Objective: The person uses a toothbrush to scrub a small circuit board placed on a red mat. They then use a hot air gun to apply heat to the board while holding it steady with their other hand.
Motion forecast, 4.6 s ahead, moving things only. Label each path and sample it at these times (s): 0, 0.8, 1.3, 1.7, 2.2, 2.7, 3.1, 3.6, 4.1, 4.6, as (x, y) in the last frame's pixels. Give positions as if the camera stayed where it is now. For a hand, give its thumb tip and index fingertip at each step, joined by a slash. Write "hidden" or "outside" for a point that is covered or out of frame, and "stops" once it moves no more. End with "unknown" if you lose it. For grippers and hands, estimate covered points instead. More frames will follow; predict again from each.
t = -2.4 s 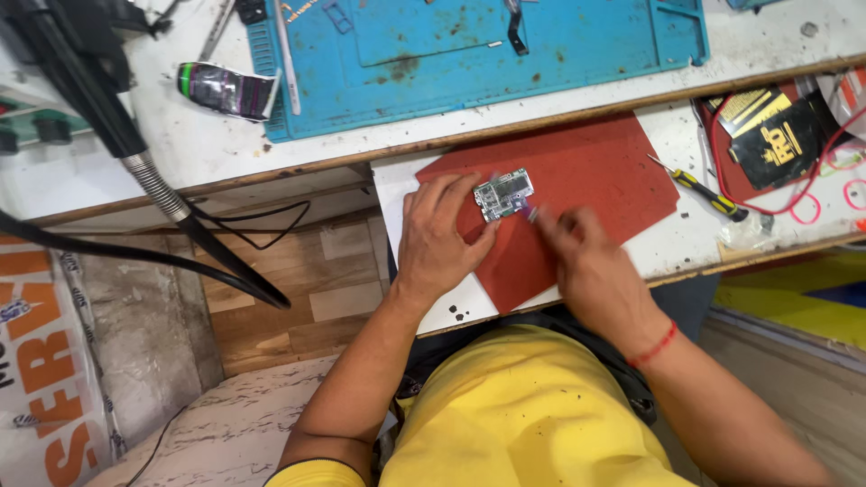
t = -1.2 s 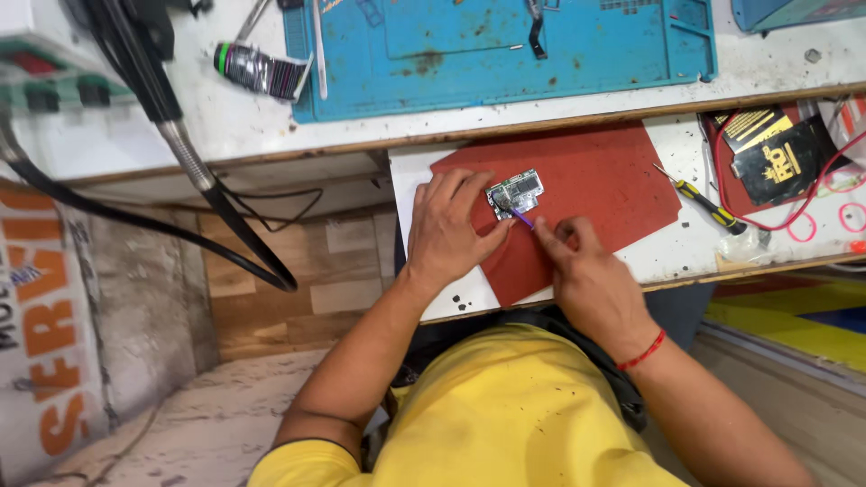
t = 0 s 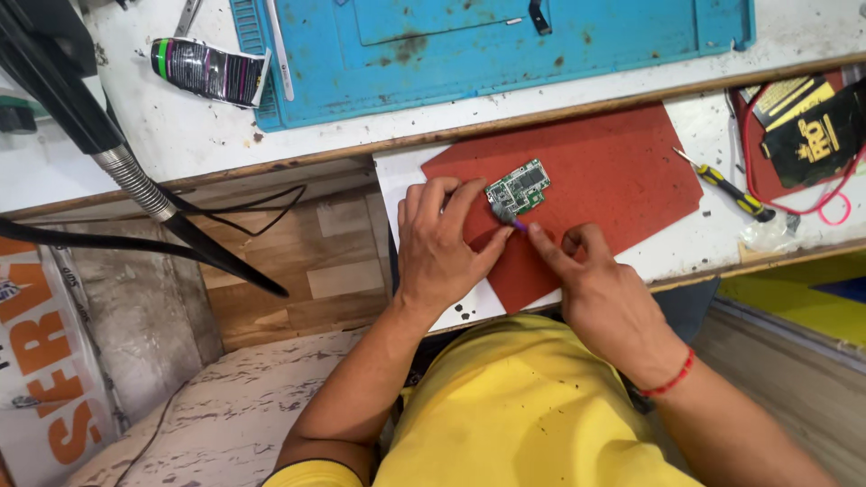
purple and teal toothbrush: (522, 229) (507, 198) (534, 196) (518, 208) (534, 220) (542, 197) (535, 222) (528, 203) (536, 198) (543, 190)
left hand: (503, 233)/(484, 183) (504, 220)/(484, 174) (510, 222)/(485, 182) (510, 224)/(486, 182) (502, 222)/(481, 182) (507, 230)/(484, 191) (518, 235)/(489, 195) (519, 219)/(492, 181) stops
right hand: (576, 278)/(535, 226) (553, 243)/(513, 191) (584, 244)/(544, 195) (568, 256)/(527, 210) (586, 266)/(543, 215) (587, 227)/(548, 192) (586, 257)/(540, 216) (580, 247)/(537, 206) (589, 241)/(543, 200) (583, 237)/(548, 190)

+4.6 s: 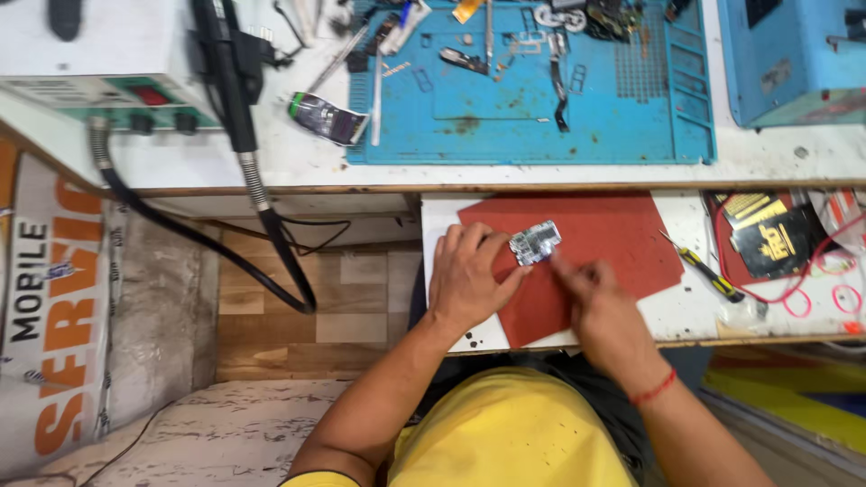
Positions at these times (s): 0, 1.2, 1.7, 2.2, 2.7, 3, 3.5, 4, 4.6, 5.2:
purple and teal toothbrush: (549, 254) (550, 252) (561, 244) (561, 244) (552, 242) (546, 244) (565, 238) (553, 223) (537, 245) (545, 243)
right hand: (579, 300)/(553, 254) (582, 292)/(555, 251) (590, 287)/(569, 246) (589, 286)/(568, 244) (584, 288)/(554, 239) (583, 285)/(554, 244) (591, 279)/(572, 234) (586, 255)/(558, 218) (575, 284)/(543, 240) (578, 282)/(548, 240)

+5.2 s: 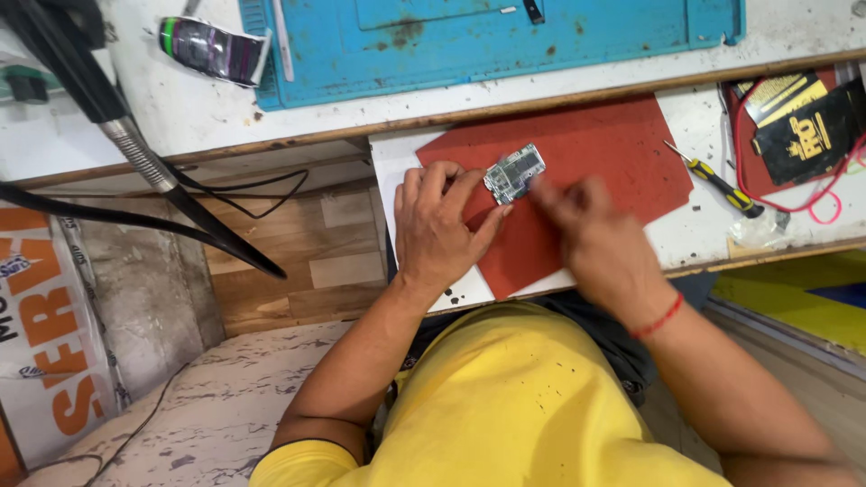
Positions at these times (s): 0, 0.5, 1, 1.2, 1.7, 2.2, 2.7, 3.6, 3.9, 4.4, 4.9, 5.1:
purple and teal toothbrush: (529, 184) (514, 200) (524, 201) (525, 188) (519, 205) (548, 179) (543, 178) (548, 175) (553, 186) (548, 171) (544, 176) (550, 168)
right hand: (572, 224)/(531, 181) (564, 241)/(524, 200) (575, 247)/(534, 201) (568, 229)/(533, 184) (570, 251)/(527, 196) (585, 232)/(558, 172) (573, 220)/(545, 173) (582, 213)/(555, 168) (586, 229)/(562, 179) (580, 213)/(551, 165) (580, 219)/(551, 169) (583, 205)/(556, 154)

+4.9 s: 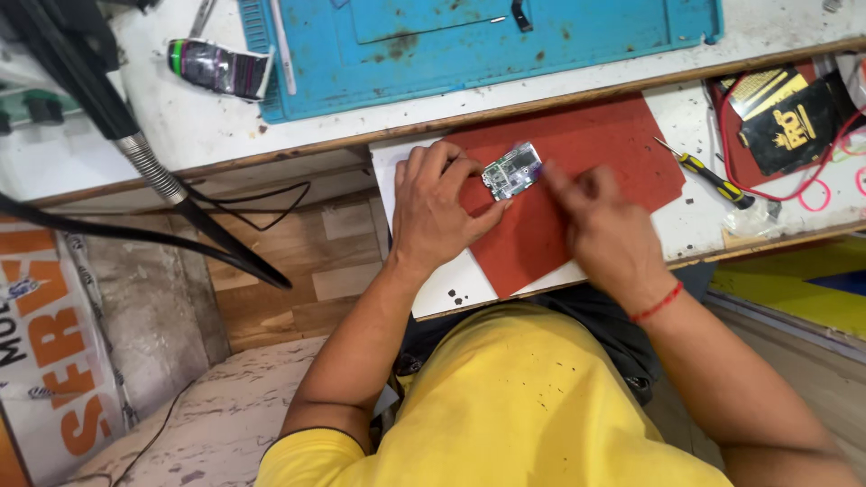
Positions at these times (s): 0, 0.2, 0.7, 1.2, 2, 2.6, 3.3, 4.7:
purple and teal toothbrush: (540, 170) (546, 162) (546, 160) (542, 156) (540, 167) (517, 191) (516, 192) (517, 209)
right hand: (576, 210)/(546, 163) (578, 196)/(550, 149) (572, 195)/(551, 153) (572, 192)/(549, 149) (572, 211)/(540, 164) (561, 230)/(520, 192) (564, 233)/(522, 195) (553, 238)/(505, 201)

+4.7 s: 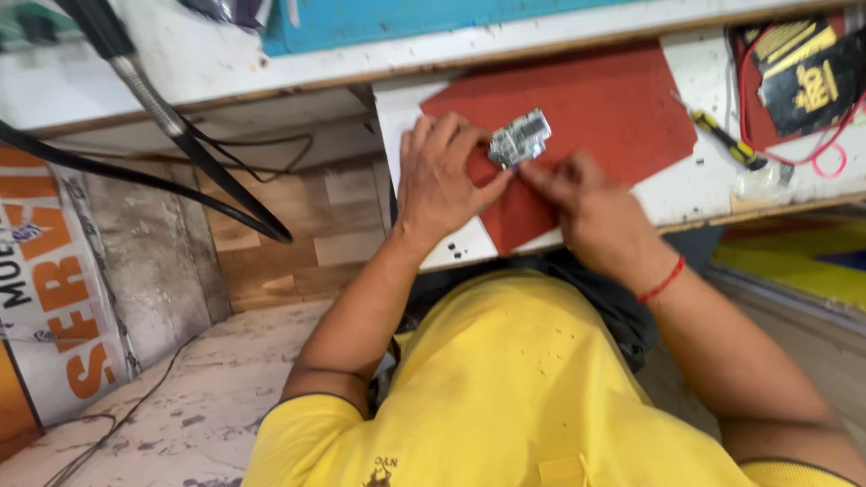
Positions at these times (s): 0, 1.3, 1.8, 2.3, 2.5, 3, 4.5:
purple and teal toothbrush: (520, 165) (625, 118) stops
black hot air gun: (95, 20) (509, 173) (390, 226) (403, 222) (386, 212) (392, 211) (391, 221)
small green circuit board: (520, 139) (523, 116) (523, 116) (513, 171) (494, 164) (508, 151) (491, 148)
left hand: (503, 177)/(485, 145) (497, 288)/(480, 276) (417, 226)/(420, 198) (426, 204)/(422, 185) (411, 203)/(410, 184) (430, 175)/(422, 159) (408, 192)/(401, 170)
right hand: (556, 197)/(507, 157) (563, 155)/(565, 141) (552, 199)/(576, 139) (541, 160)/(505, 130) (526, 152)/(505, 131) (531, 146)/(512, 115) (527, 143)/(507, 112)

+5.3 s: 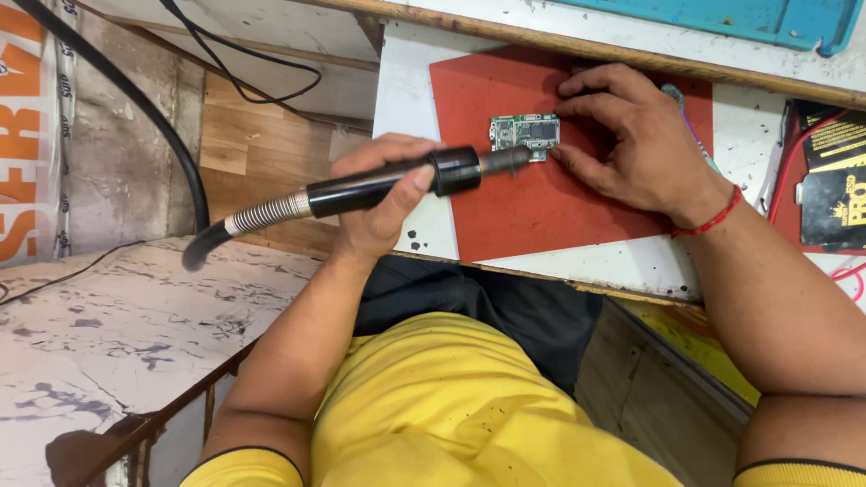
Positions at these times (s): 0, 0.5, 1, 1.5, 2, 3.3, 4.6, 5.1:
black hot air gun: (392, 183) (394, 178) (383, 162) (390, 170) (394, 177) (393, 167) (400, 194) (394, 172)
left hand: (428, 164)/(430, 139) (435, 152)/(433, 125) (416, 155)/(417, 133) (429, 165)/(425, 141) (437, 165)/(435, 135) (429, 163)/(425, 136) (440, 180)/(441, 155) (427, 153)/(429, 135)

